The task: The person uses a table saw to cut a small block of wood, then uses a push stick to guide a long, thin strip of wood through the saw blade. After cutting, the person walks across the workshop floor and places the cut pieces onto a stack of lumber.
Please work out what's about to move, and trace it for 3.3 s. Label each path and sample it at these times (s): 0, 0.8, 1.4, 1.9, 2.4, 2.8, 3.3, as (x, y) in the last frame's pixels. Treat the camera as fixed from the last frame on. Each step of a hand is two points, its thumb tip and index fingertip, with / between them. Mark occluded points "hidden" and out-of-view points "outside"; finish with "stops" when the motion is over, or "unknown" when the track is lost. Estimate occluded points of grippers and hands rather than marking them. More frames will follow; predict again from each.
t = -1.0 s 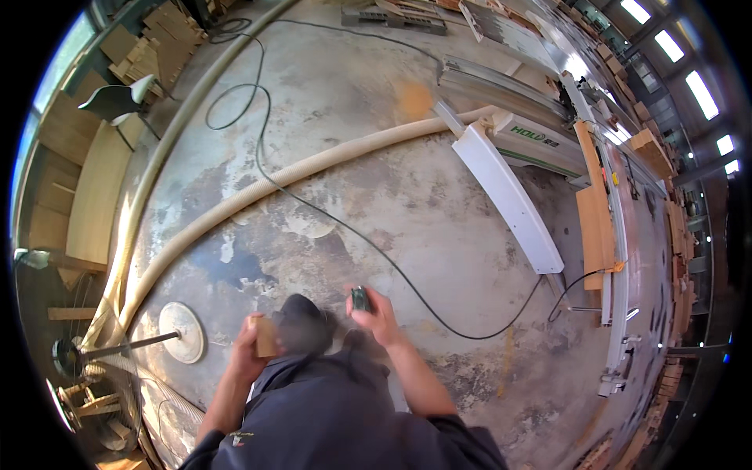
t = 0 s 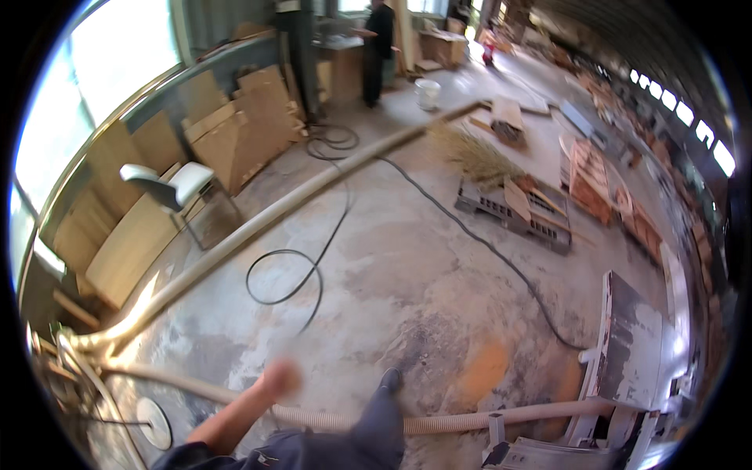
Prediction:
small wooden block: (286, 376) (377, 142) (398, 91) (406, 71) (448, 55) (459, 55) (480, 55)
green and black tape measure: hidden hidden hidden hidden (454, 87) (472, 79) (489, 72)
left hand: (293, 363)/(294, 359) (379, 135)/(381, 138) (383, 92)/(382, 95) (408, 70)/(406, 72) (446, 52)/(451, 57) (462, 54)/(460, 56) (482, 54)/(481, 55)
right hand: (405, 451)/(402, 450) (451, 225)/(445, 225) (441, 128)/(436, 130) (437, 103)/(435, 104) (453, 86)/(453, 87) (477, 83)/(476, 84) (487, 71)/(488, 71)

